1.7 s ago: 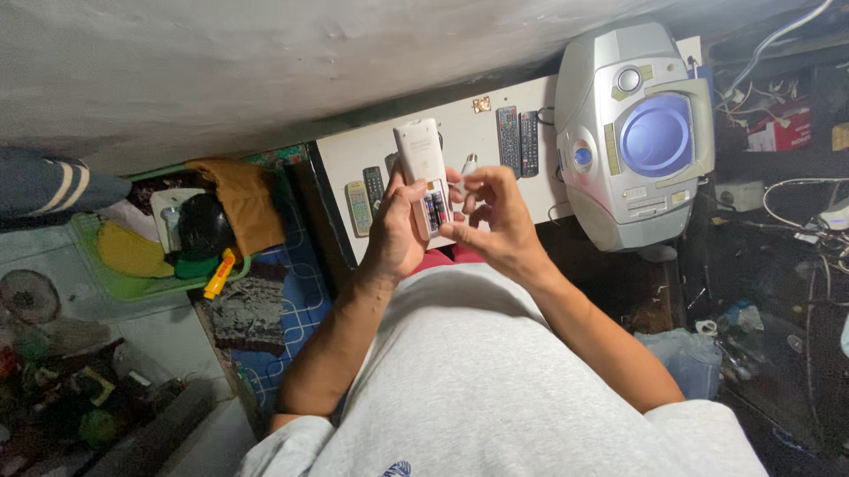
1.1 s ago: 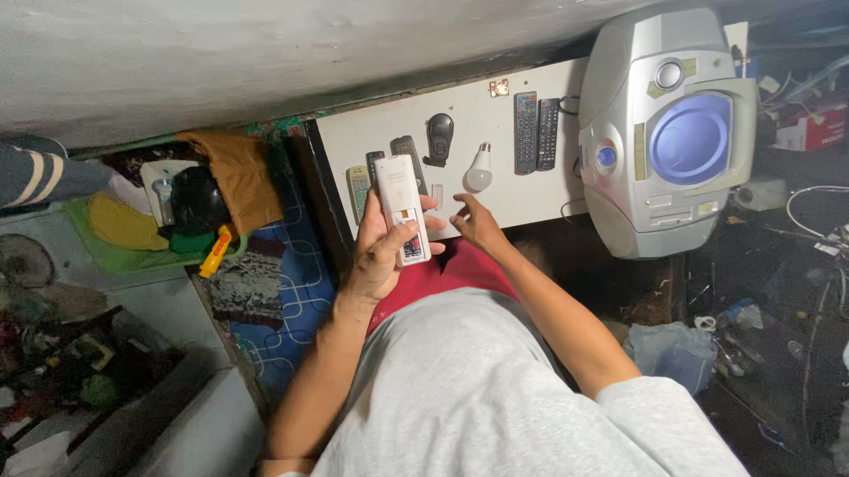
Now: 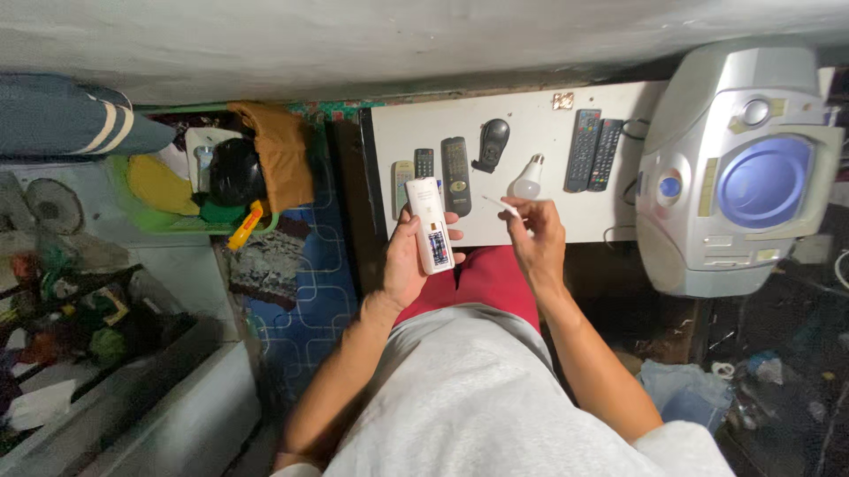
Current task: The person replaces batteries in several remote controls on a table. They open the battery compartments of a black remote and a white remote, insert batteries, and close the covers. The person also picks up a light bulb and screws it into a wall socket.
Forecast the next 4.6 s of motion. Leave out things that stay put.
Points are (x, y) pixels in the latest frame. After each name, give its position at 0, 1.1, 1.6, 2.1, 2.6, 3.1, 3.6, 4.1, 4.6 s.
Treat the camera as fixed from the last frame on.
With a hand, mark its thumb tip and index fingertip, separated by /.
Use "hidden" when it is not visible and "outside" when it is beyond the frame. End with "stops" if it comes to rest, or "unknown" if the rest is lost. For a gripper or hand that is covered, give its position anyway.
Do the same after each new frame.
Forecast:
white remote control: (430, 227) (496, 234) (502, 228) (495, 233) (502, 245) (509, 254) (485, 239) (497, 248) (510, 256)
white battery cover: (500, 205) (509, 362) (512, 366) (515, 328) (530, 344) (530, 369) (511, 328) hidden hidden
left hand: (414, 219)/(431, 199) (488, 248)/(506, 202) (505, 258)/(514, 201) (501, 243)/(510, 203) (512, 249)/(522, 216) (519, 261)/(530, 233) (482, 240)/(504, 227) (502, 256)/(508, 240) (489, 245)/(503, 261)
right hand: (513, 218)/(520, 215) (512, 305)/(515, 300) (505, 315)/(510, 297) (508, 313)/(513, 298) (530, 302)/(532, 302) (518, 315)/(519, 320) (494, 302)/(507, 285) (514, 301)/(512, 269) (530, 299)/(513, 291)

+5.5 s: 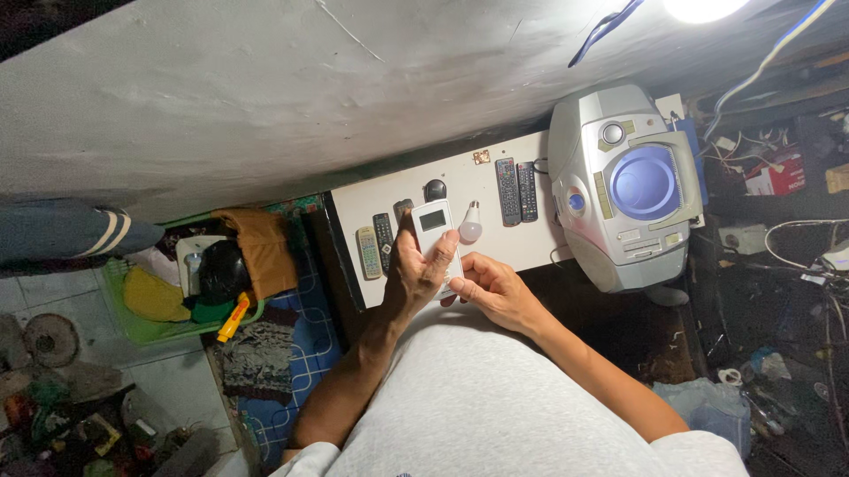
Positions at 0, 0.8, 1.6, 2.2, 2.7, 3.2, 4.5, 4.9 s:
white remote control: (438, 246) (439, 248) (423, 237) (425, 238) (400, 231) (417, 238) (412, 237) (418, 247)
white battery cover: hidden hidden (432, 269) (436, 271) (450, 244) (487, 285) hidden hidden
dark AAA battery: hidden hidden hidden hidden (421, 254) (432, 263) (427, 256) (432, 271)
dark AAA battery: hidden hidden hidden hidden (414, 259) (424, 266) (420, 259) (426, 274)
left hand: (451, 237)/(443, 225) (450, 242)/(440, 222) (408, 212)/(438, 185) (424, 224)/(440, 188) (387, 216)/(400, 179) (400, 216)/(429, 187) (388, 209)/(419, 193) (405, 220)/(435, 210)
right hand: (455, 283)/(451, 284) (456, 282)/(451, 285) (454, 277)/(451, 245) (447, 256)/(429, 245) (465, 252)/(460, 249) (467, 255)/(474, 263) (450, 275)/(437, 265) (446, 282)/(454, 277)

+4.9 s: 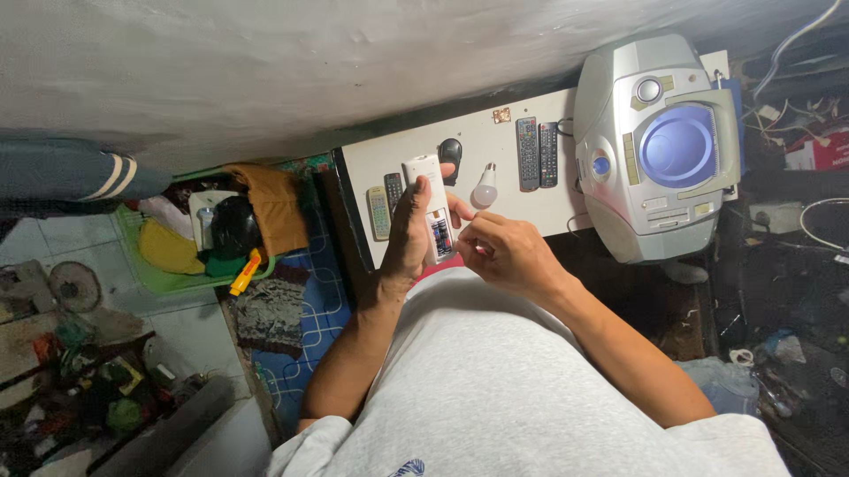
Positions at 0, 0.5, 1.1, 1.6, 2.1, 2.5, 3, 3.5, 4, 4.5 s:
white remote control: (431, 208) (439, 235) (449, 230) (465, 245) (454, 236) (450, 233) (455, 231) (465, 236) (451, 216) (432, 217)
dark AAA battery: (444, 235) (450, 265) hidden hidden hidden hidden hidden hidden (458, 249) (448, 244)
dark AAA battery: (438, 237) (441, 269) hidden hidden hidden hidden hidden hidden (452, 251) (441, 247)
left hand: (419, 178)/(452, 168) (436, 244)/(445, 220) (454, 263)/(453, 220) (459, 272)/(470, 225) (452, 262)/(455, 216) (453, 261)/(451, 213) (456, 260)/(452, 211) (456, 260)/(463, 214) (447, 246)/(445, 193) (433, 240)/(429, 189)
right hand: (458, 247)/(467, 242) (469, 261)/(482, 257) (463, 257)/(452, 228) (460, 247)/(446, 242) (462, 255)/(443, 237) (462, 250)/(444, 239) (464, 249)/(445, 238) (460, 239)/(447, 247) (464, 240)/(449, 218) (467, 243)/(471, 224)

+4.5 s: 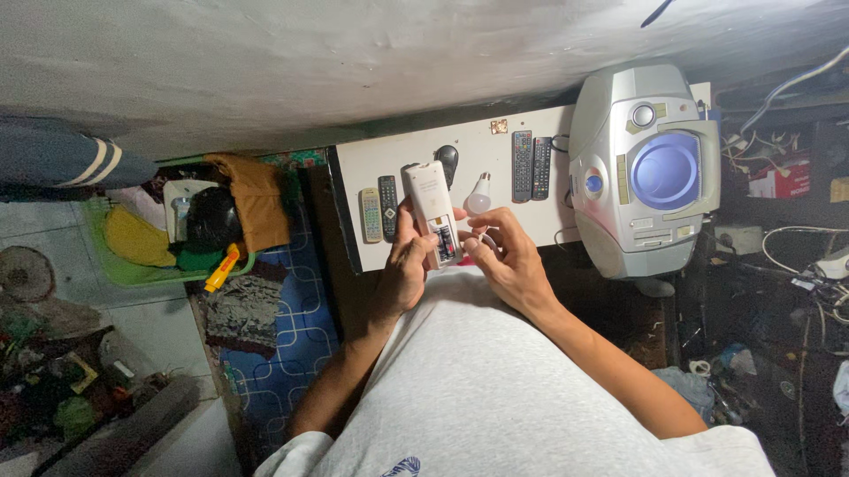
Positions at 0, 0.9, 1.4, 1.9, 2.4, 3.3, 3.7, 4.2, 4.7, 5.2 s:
white remote control: (432, 215) (430, 208) (448, 216) (456, 220) (462, 221) (460, 227) (452, 223) (448, 224) (446, 223) (448, 210)
white battery cover: (488, 242) hidden hidden hidden hidden hidden (523, 240) (530, 236) (520, 246) hidden
dark AAA battery: (448, 242) hidden hidden hidden hidden (456, 256) (485, 235) (497, 230) (487, 239) hidden
dark AAA battery: (440, 245) hidden hidden hidden hidden hidden (447, 250) (446, 252) (445, 252) (465, 244)
left hand: (433, 238)/(430, 186) (441, 223)/(413, 178) (456, 233)/(427, 189) (447, 237)/(442, 195) (453, 227)/(452, 194) (444, 220)/(459, 198) (440, 221)/(454, 195) (439, 225)/(448, 193) (436, 223)/(447, 193) (454, 232)/(459, 195)
right hand: (466, 242)/(471, 223) (460, 256)/(472, 237) (458, 268)/(461, 246) (459, 270)/(459, 252) (465, 275)/(460, 250) (471, 275)/(456, 258) (511, 241)/(512, 228) (519, 238)/(522, 223) (509, 246)/(508, 236) (462, 262)/(459, 234)

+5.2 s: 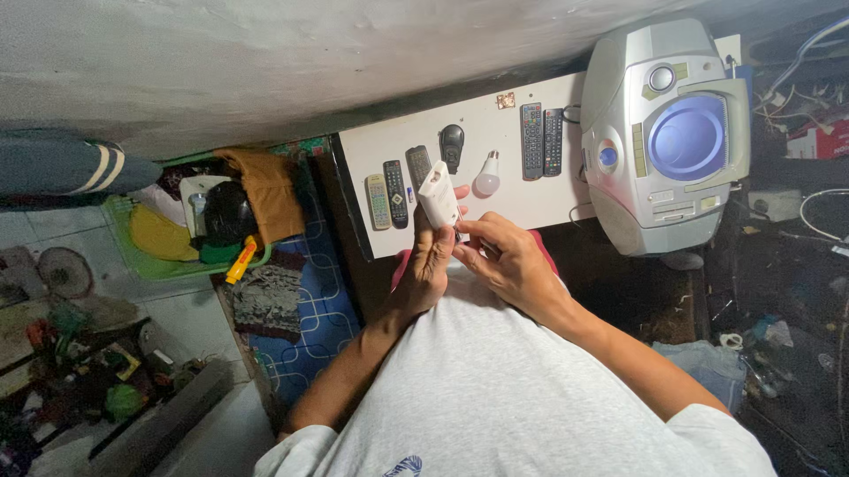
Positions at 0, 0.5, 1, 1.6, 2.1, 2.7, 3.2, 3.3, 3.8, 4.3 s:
white remote control: (439, 203) (429, 197) (416, 202) (419, 202) (418, 204) (441, 205) (439, 208) (432, 204) (427, 206) (433, 211)
dark AAA battery: hidden hidden hidden hidden hidden hidden hidden hidden (486, 233) (487, 216)
dark AAA battery: (459, 237) (470, 230) (471, 237) (469, 240) (484, 235) (452, 239) (448, 247) (442, 246) (435, 242) (439, 237)
left hand: (445, 226)/(451, 187) (428, 216)/(446, 190) (426, 218)/(437, 192) (447, 244)/(443, 200) (407, 222)/(432, 186) (431, 227)/(459, 207) (427, 219)/(457, 206) (424, 215)/(450, 205) (436, 228)/(443, 198) (452, 239)/(448, 204)
right hand: (456, 256)/(453, 227) (457, 242)/(465, 232) (461, 249)/(460, 240) (464, 251)/(464, 231) (490, 235)/(489, 214) (460, 236)/(463, 228) (456, 247)/(443, 217) (466, 259)/(440, 225) (514, 229)/(512, 213) (511, 228)/(513, 213)

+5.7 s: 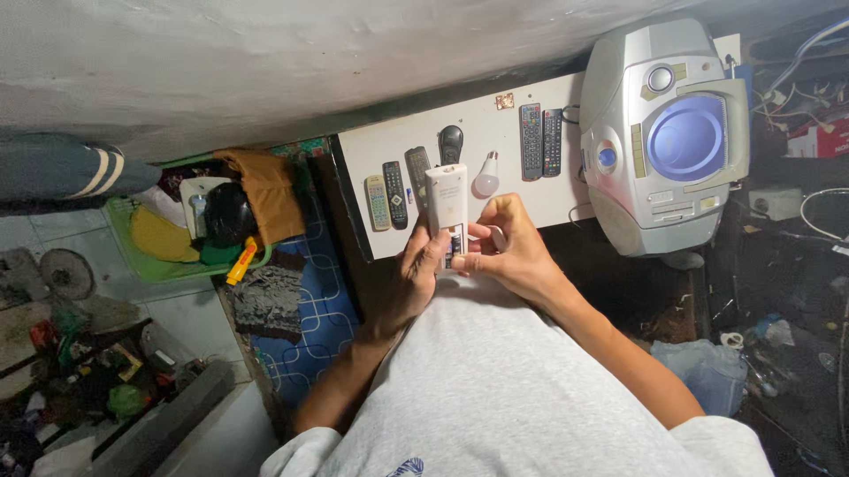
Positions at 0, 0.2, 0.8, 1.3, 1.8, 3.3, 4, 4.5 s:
white remote control: (448, 216) (435, 216) (433, 213) (429, 205) (428, 209) (444, 220) (468, 215) (451, 238)
white battery cover: (496, 238) (487, 232) (467, 217) (447, 229) (445, 233) (451, 250) hidden hidden
left hand: (437, 229)/(459, 213) (432, 227)/(454, 212) (422, 223)/(443, 201) (423, 222)/(441, 184) (441, 228)/(440, 189) (455, 240)/(458, 207) (455, 235)/(447, 193) (453, 229)/(428, 186)
right hand: (456, 259)/(482, 220) (465, 235)/(474, 211) (495, 217)/(495, 207) (469, 232)/(472, 236) (458, 241)/(463, 242) (457, 281)/(458, 204) (473, 241)/(462, 205) (466, 254)/(448, 218)

